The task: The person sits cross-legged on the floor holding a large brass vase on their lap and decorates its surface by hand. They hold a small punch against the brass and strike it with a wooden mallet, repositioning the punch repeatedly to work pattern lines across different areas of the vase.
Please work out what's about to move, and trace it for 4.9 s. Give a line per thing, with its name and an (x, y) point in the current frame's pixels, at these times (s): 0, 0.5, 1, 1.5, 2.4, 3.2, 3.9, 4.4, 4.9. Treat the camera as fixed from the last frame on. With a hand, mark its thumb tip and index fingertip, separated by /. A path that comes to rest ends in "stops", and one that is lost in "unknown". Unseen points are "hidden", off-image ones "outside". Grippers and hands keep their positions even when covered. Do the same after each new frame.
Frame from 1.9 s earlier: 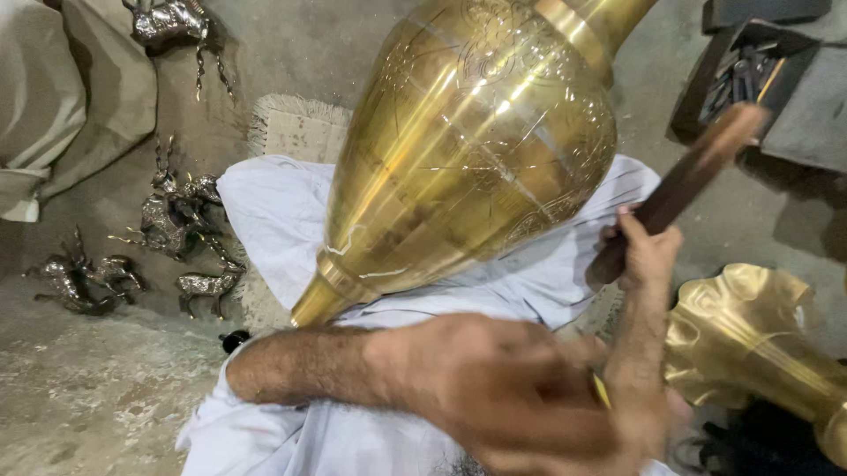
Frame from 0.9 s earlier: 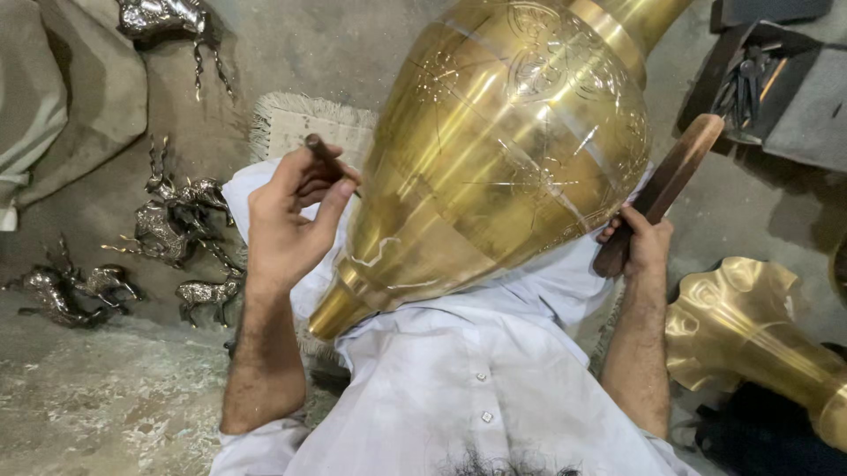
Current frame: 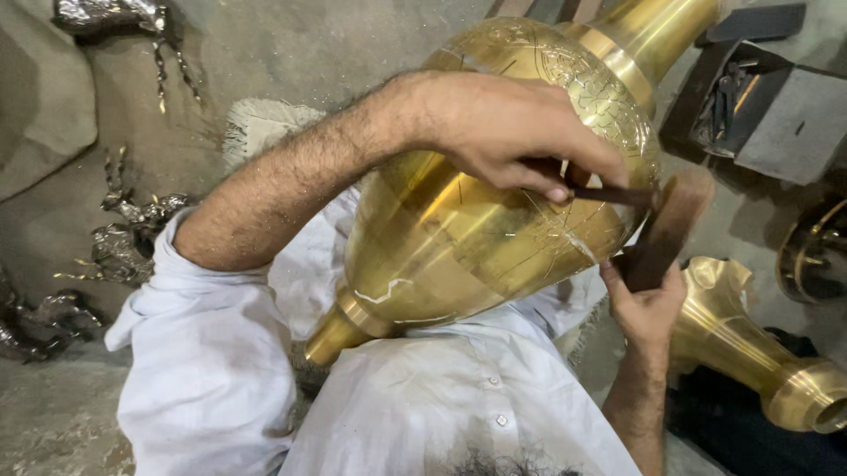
small metal punch: (609, 196) (612, 273) (609, 264) (616, 257) (632, 272) (596, 263) (599, 291) (604, 266) (608, 230)
wooden mallet: (666, 231) (773, 397) (742, 357) (781, 356) (625, 284) (643, 274) (729, 404) (734, 361) (728, 276)
left hand: (562, 212)/(627, 196) (557, 256)/(611, 276) (561, 250)/(617, 270) (565, 240)/(615, 254) (577, 262)/(631, 270) (545, 251)/(599, 261) (554, 262)/(583, 262) (559, 248)/(607, 261) (554, 230)/(612, 225)
right hand: (610, 256)/(632, 249) (661, 300)/(709, 309) (650, 279)/(698, 292) (678, 281)/(716, 294) (584, 292)/(620, 273) (610, 292)/(646, 294) (659, 297)/(694, 320) (666, 295)/(706, 308) (675, 258)/(718, 255)

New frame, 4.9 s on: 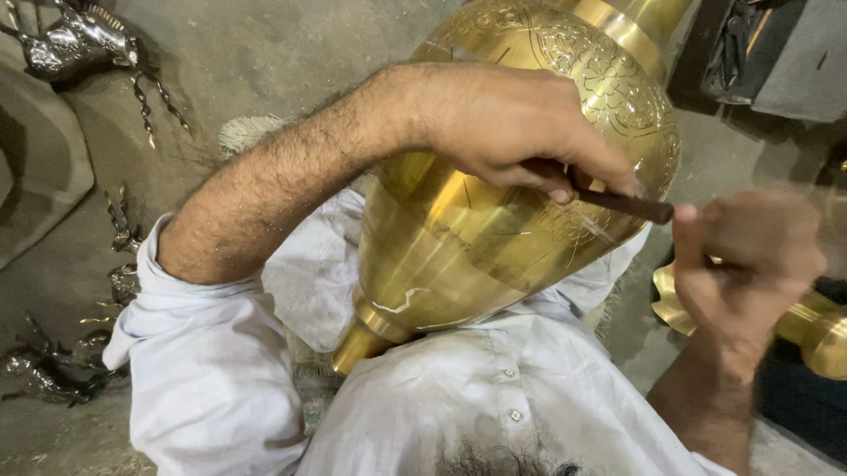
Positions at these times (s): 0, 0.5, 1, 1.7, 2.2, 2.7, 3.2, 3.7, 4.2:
small metal punch: (623, 204) (605, 159) (606, 117) (635, 79) (643, 70) (635, 66) (635, 72) (636, 88) (627, 107)
wooden mallet: (754, 231) (717, 131) (722, 58) (765, 17) outside outside outside outside (817, 12)
left hand: (566, 211)/(627, 198) (568, 181)/(629, 138) (567, 150)/(608, 96) (591, 131)/(630, 64) (600, 124)/(637, 55) (601, 122)/(629, 55) (602, 129)/(632, 62) (604, 144)/(628, 72) (600, 154)/(623, 86)
right hand: (695, 218)/(742, 211) (708, 170)/(751, 143) (734, 115)/(780, 73) (764, 80)/(813, 40) (801, 63)/(846, 29) (821, 64)/outside outside outside outside

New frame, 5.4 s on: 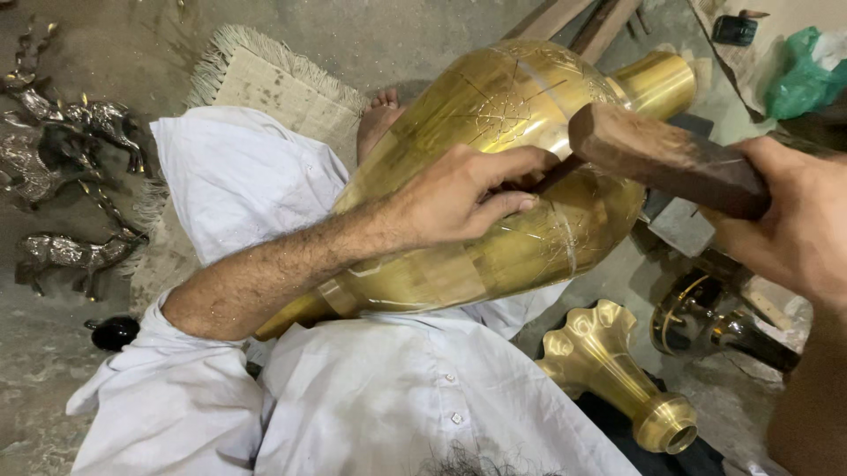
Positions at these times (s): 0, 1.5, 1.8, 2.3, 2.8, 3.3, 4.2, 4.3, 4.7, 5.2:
small metal punch: (559, 173) (556, 190) (543, 192) (512, 196) (469, 205) (464, 172) (540, 190) (524, 199) (481, 196) (427, 200)
wooden mallet: (668, 159) hidden (730, 144) (745, 129) (636, 103) (748, 104) (744, 109) (648, 164) (601, 107) (483, 144)
left hand: (533, 203)/(555, 160) (535, 226)/(546, 176) (527, 233)/(532, 192) (506, 231)/(498, 194) (483, 231)/(470, 203) (484, 210)/(482, 179) (524, 230)/(537, 181) (521, 227)/(524, 183) (485, 226)/(476, 199) (456, 214)/(444, 202)
right hand: (708, 195)/(729, 173) (610, 159)/(604, 126) (627, 160)/(620, 125) (667, 169)/(657, 137) (671, 160)/(652, 127) (673, 167)/(669, 136) (681, 182)/(685, 156) (683, 176)/(686, 149) (666, 154)/(657, 127) (613, 124)/(611, 96)

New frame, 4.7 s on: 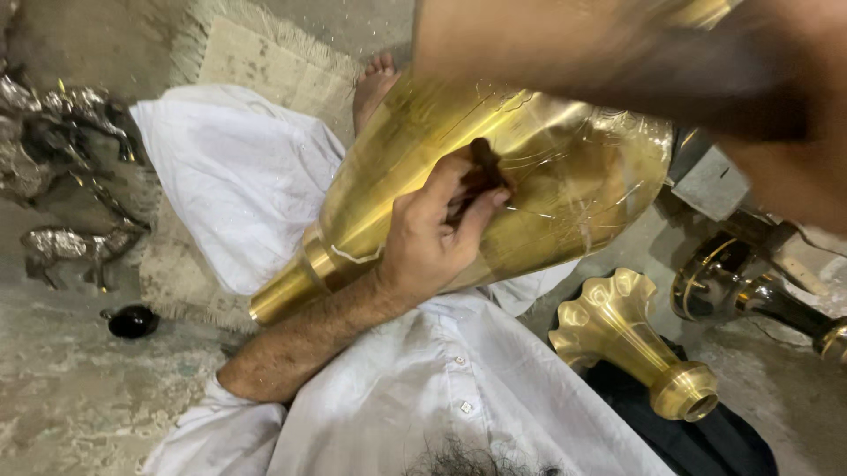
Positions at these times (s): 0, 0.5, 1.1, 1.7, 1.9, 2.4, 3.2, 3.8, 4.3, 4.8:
large brass vase: (510, 152) (510, 152) (510, 152) (510, 152) (510, 152) (489, 157) (486, 152) (477, 161) (525, 173) (525, 173)
small metal punch: (490, 167) (432, 173) (449, 109) outside (223, 54) (197, 40) (256, 15) (207, 61) (456, 155) (502, 210)
wooden mallet: (622, 59) (489, 111) (659, 153) (513, 212) (528, 199) (524, 199) (521, 200) (520, 204) (600, 227) (561, 216)
left hand: (494, 199)/(484, 170) (464, 186)/(450, 174) (448, 140)/(457, 95) (290, 5)/outside (260, 56)/(232, 16) (239, 51)/(212, 12) (284, 50)/outside (223, 88)/(200, 45) (428, 183)/(464, 135) (467, 217)/(521, 213)
right hand: (696, 110)/(686, 79) (636, 79)/(634, 45) (604, 196)/(639, 158) (491, 190)/(493, 191) (508, 177)/(500, 183) (505, 179)/(501, 185) (499, 185)/(496, 195) (500, 194)/(498, 197) (537, 234)/(551, 225) (570, 247)/(596, 230)

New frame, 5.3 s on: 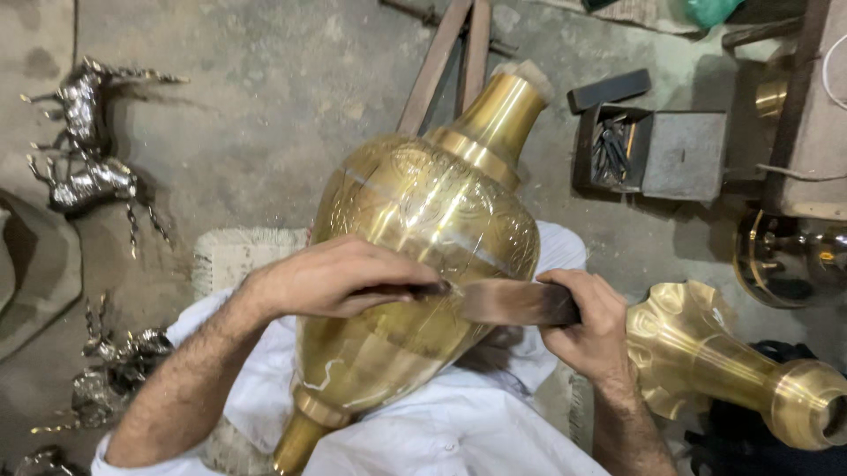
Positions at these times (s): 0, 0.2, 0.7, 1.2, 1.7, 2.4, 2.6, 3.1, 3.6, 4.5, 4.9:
small metal punch: (423, 288) (389, 254) (344, 260) (352, 277) (355, 278) (403, 229) (456, 251) (511, 280) (499, 263) (473, 240) (455, 222)
wooden mallet: (520, 303) (538, 284) (542, 268) (590, 275) (596, 280) (557, 262) (564, 254) (682, 268) (660, 220) (533, 183) (615, 126)
left hand: (401, 304)/(438, 277) (373, 280)/(394, 241) (341, 285)/(349, 257) (353, 308)/(363, 272) (359, 307)/(370, 268) (401, 262)/(408, 210) (438, 279)/(459, 241) (473, 297)/(513, 267) (468, 291)/(502, 250) (456, 265)/(469, 215) (453, 260)/(452, 205)
right hand: (547, 307)/(551, 275) (533, 298)/(551, 273) (525, 289)/(545, 271) (557, 306)/(578, 292) (557, 310)/(579, 298) (534, 303)/(563, 290) (569, 289)/(597, 274) (605, 271)/(643, 254) (604, 260)/(625, 242) (582, 214)/(592, 179) (568, 189)/(577, 170)

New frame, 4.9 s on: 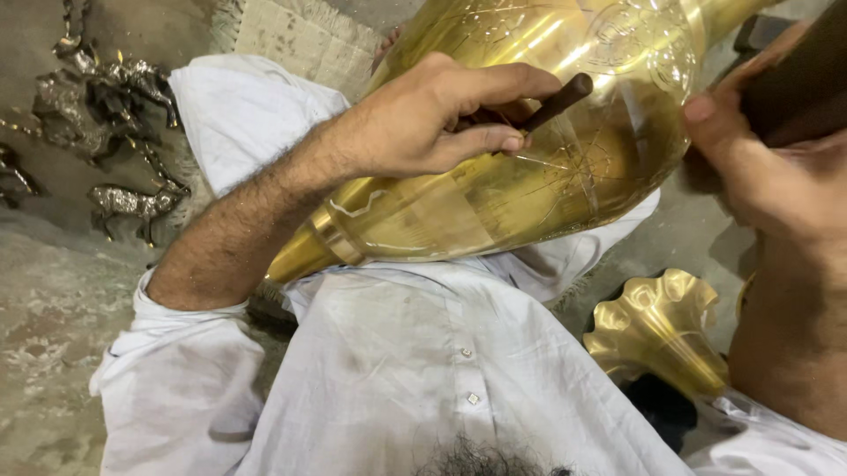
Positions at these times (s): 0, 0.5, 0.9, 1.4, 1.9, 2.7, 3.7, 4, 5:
small metal punch: (553, 106) (549, 98) (558, 115) (560, 134) (558, 131) (535, 162) (532, 137) (525, 149) (508, 172)
wooden mallet: (798, 79) (819, 35) (656, 50) (660, 70) (676, 76) (622, 93) (644, 75) (608, 67) (556, 111)
left hand: (525, 149)/(563, 83) (526, 146)/(548, 79) (534, 163)/(547, 117) (549, 171)/(564, 111) (537, 179)/(547, 122) (527, 192)/(529, 159) (523, 179)/(518, 126) (523, 182)/(521, 139) (511, 192)/(505, 161)
right hand: (683, 131)/(708, 114) (691, 80)/(702, 70) (737, 99)/(736, 47) (740, 104)/(733, 50) (717, 104)/(707, 53) (714, 111)/(709, 50) (721, 99)/(701, 35) (674, 94)/(667, 29) (679, 120)/(659, 42)

